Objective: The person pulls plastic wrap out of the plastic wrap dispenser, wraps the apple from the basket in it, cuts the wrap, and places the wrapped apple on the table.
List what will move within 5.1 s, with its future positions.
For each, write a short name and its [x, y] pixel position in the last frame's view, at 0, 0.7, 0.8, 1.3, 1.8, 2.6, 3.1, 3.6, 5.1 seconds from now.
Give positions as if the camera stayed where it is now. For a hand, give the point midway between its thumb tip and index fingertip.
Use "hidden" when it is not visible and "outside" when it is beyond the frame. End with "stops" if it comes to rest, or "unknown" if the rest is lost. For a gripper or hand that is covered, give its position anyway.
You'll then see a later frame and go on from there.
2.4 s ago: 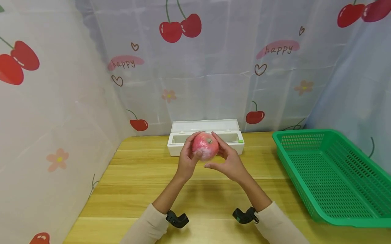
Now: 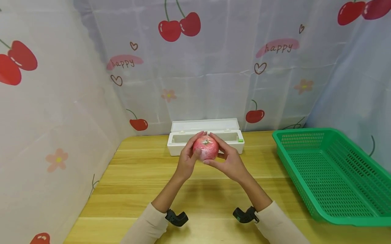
left hand: [205, 140] [198, 137] [197, 137] [196, 137] [200, 141] [200, 140] [200, 137] [197, 138] [194, 139]

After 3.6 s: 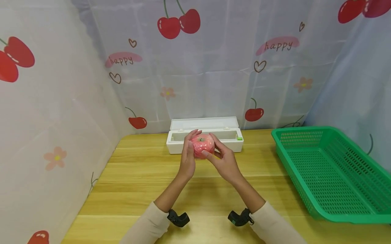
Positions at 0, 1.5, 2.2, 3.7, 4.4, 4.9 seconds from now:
right hand: [208, 142] [207, 148] stops

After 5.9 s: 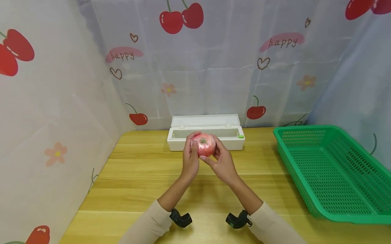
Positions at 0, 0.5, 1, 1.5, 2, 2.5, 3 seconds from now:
red apple in plastic wrap: [204, 145] [205, 145] [206, 145] [209, 145] [210, 154] [210, 167] [210, 169]
left hand: [200, 136] [201, 136] [203, 135] [205, 142] [207, 152] [208, 163] [208, 165]
right hand: [207, 145] [207, 145] [207, 146] [212, 145] [215, 154] [214, 166] [214, 168]

